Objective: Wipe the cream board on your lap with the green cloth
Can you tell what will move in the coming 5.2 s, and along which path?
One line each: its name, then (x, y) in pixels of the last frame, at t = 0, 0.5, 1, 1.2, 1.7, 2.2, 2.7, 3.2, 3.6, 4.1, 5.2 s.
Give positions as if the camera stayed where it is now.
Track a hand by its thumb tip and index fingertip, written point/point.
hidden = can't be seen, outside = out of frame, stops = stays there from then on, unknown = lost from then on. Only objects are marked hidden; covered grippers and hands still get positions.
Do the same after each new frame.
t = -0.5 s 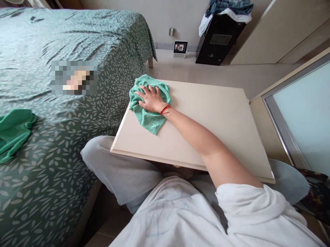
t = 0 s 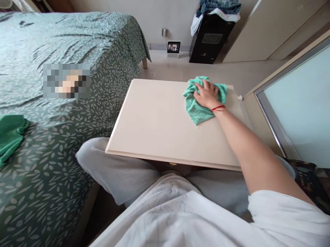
mint green cleaning cloth: (204, 99) (203, 100) (138, 107) (145, 106) (225, 107) (174, 106) (136, 116) (214, 112) (202, 117) (136, 117) (203, 123)
right hand: (195, 92)/(194, 85) (195, 94)/(200, 88) (127, 108)/(123, 99) (136, 109)/(129, 101) (217, 100)/(216, 93) (162, 101)/(166, 93) (128, 118)/(119, 110) (202, 109)/(200, 99) (190, 112)/(194, 104) (127, 120)/(120, 110) (190, 118)/(193, 108)

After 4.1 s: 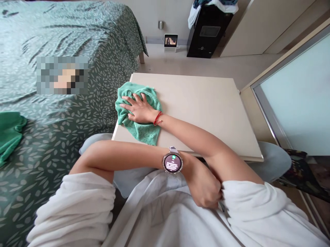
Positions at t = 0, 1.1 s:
mint green cleaning cloth: (138, 111) (205, 116)
left hand: (211, 197)/(205, 198) (215, 198)/(202, 189)
right hand: (130, 114)/(121, 105) (192, 111)/(195, 101)

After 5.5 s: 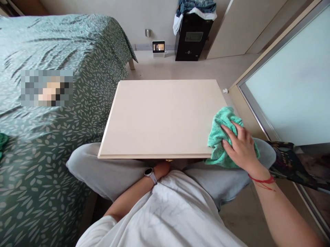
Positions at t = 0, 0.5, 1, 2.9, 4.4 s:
mint green cleaning cloth: (229, 139) (139, 133) (155, 126) (221, 114) (216, 104)
right hand: (220, 139)/(218, 126) (129, 142)/(118, 130) (148, 126)/(138, 116) (216, 107)/(214, 98) (214, 97)/(213, 90)

